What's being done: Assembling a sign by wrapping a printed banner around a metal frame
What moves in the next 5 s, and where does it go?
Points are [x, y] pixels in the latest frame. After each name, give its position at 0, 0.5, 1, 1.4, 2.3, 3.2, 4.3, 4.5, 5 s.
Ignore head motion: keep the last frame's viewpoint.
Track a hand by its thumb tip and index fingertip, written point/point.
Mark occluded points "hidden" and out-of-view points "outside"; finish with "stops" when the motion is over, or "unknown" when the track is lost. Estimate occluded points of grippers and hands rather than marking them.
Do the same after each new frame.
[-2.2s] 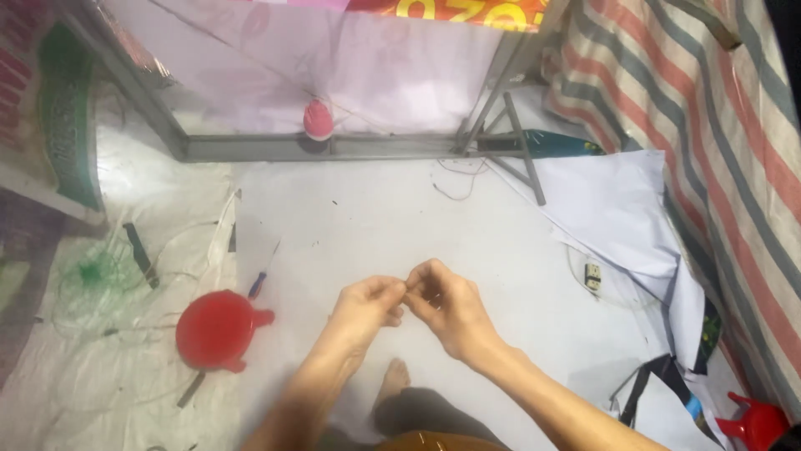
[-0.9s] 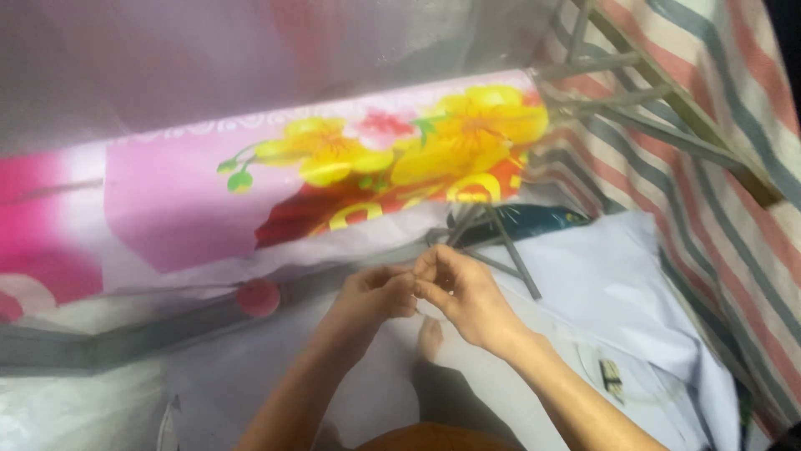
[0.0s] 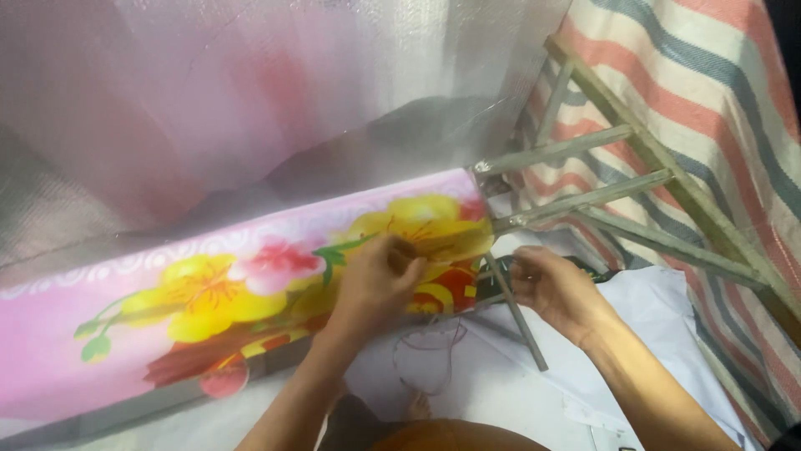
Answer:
pink and red floral printed banner: [263, 294] [273, 285] [265, 285] [255, 286] [299, 300] [306, 295] [247, 303] stops
left hand: [428, 266]/[417, 254] [431, 295]/[409, 233] [410, 274]/[405, 234] [400, 269]/[389, 221] [359, 212]/[336, 203] [349, 195]/[333, 200] [288, 269]/[263, 251] [281, 274]/[254, 252] [277, 271]/[247, 250]
right hand: [524, 253]/[520, 259] [466, 283]/[472, 275] [466, 275]/[491, 259] [466, 280]/[475, 269] [492, 298]/[490, 297] [503, 283]/[499, 284] [406, 287]/[403, 236] [401, 284]/[401, 239] [396, 282]/[399, 241]

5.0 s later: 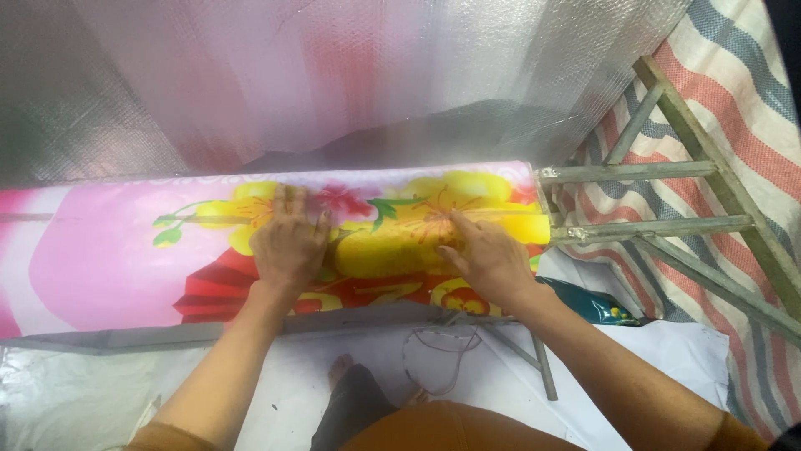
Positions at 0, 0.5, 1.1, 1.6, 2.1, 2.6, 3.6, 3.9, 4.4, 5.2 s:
pink and red floral printed banner: [288, 244] [288, 246] [296, 240] [275, 236] [311, 220] [332, 213] [344, 202] [339, 203] [324, 206] [330, 212]
left hand: [327, 216]/[304, 191] [372, 184]/[351, 167] [364, 178]/[347, 188] [357, 162]/[345, 178] [353, 143]/[343, 158] [354, 140]/[346, 152] [354, 129]/[346, 139] [358, 141]/[349, 145] [331, 159]/[309, 179] [326, 161]/[301, 183]
right hand: [439, 248]/[449, 212] [438, 247]/[449, 211] [436, 238]/[446, 209] [416, 206]/[430, 181] [477, 228]/[481, 218] [507, 270]/[526, 305] [519, 234]/[507, 244] [523, 244]/[513, 252] [523, 225]/[516, 233] [525, 223]/[517, 234]

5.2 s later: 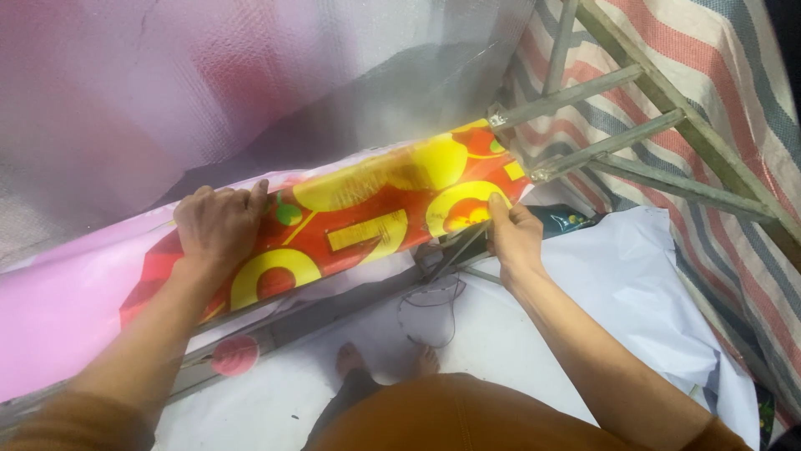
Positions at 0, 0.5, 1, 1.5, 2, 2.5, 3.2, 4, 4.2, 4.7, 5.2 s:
pink and red floral printed banner: [288, 244] [276, 244] [268, 242] [267, 243] [266, 242] [266, 239] [261, 253] [287, 228] [287, 230] [293, 238] [294, 241]
left hand: [261, 188]/[240, 218] [257, 187]/[236, 219] [256, 183]/[231, 209] [253, 183]/[230, 210] [257, 188]/[236, 215] [251, 189]/[231, 212] [264, 214]/[255, 216] [334, 239]/[331, 243] [334, 247]/[329, 247] [335, 269]/[335, 262] [331, 268]/[334, 257]
right hand: [492, 192]/[486, 203] [498, 188]/[492, 208] [485, 167]/[493, 177] [501, 182]/[509, 186] [505, 184]/[511, 176] [510, 192]/[519, 164] [510, 193]/[497, 167] stops

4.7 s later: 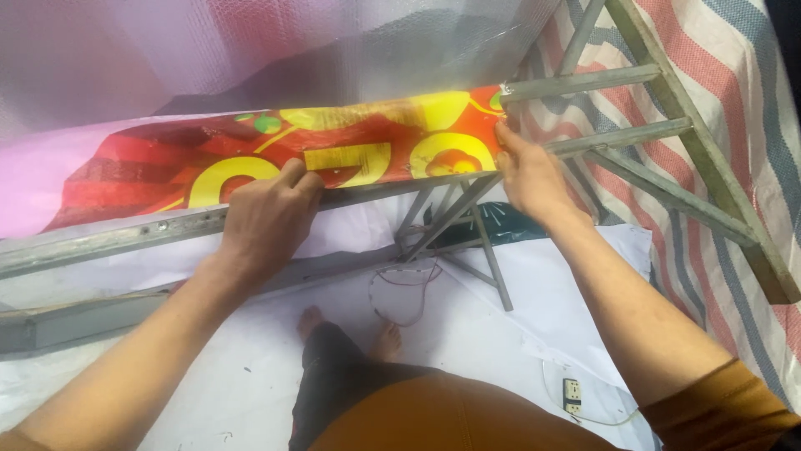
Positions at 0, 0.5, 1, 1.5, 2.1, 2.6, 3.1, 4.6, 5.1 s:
pink and red floral printed banner: [269, 157] [269, 160] [269, 153] [271, 158] [265, 159] [266, 155] [266, 164] [260, 164] [255, 166]
left hand: [308, 199]/[309, 191] [304, 196]/[309, 185] [318, 182]/[342, 178] [319, 205]/[343, 193] [343, 203]/[356, 186] [358, 185]/[356, 187] [349, 212]/[370, 189] [371, 197]/[398, 182] [378, 192]/[400, 177]

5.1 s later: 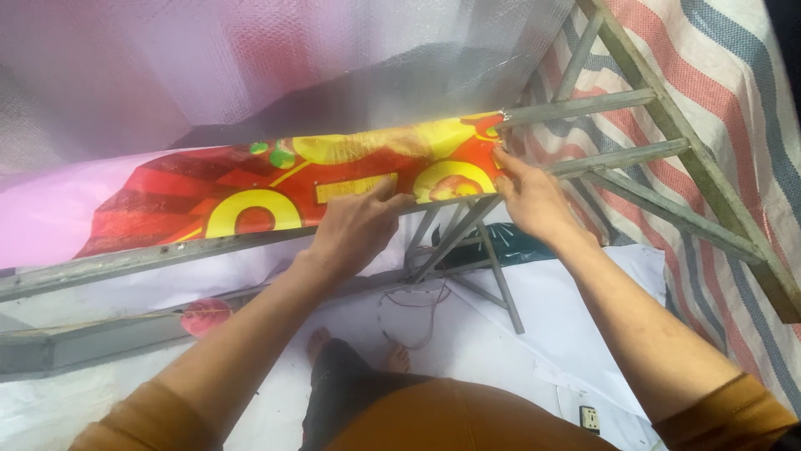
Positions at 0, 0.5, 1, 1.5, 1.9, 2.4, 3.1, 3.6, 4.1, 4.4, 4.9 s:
pink and red floral printed banner: [269, 188] [266, 187] [278, 183] [268, 183] [274, 186] [271, 185] [274, 184] [266, 185] [269, 183] [255, 185] [253, 183]
left hand: [384, 212]/[405, 198] [379, 212]/[400, 191] [394, 214]/[403, 199] [395, 196]/[400, 192] [395, 211]/[405, 211] [394, 202]/[401, 198] [389, 223]/[407, 210] [396, 216]/[409, 206] stops
right hand: [500, 176]/[493, 150] [471, 183]/[464, 154] [414, 220]/[416, 204] [416, 187]/[416, 184] [422, 211]/[421, 203] [427, 188]/[421, 183] [442, 208]/[436, 199] [440, 211]/[431, 205] [437, 218]/[425, 194] [433, 190]/[423, 157] [424, 162]/[421, 147]

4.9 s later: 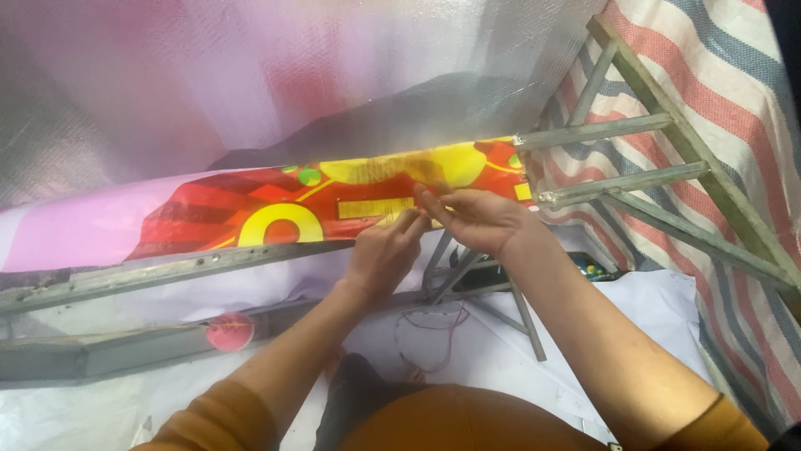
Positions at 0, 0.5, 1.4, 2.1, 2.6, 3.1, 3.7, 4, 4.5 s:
right hand: [439, 188]/[437, 174] [441, 187]/[438, 181] [429, 217]/[423, 207] [431, 215]/[427, 210] [422, 213]/[422, 213] [425, 222]/[424, 222] [420, 223]/[420, 219] stops

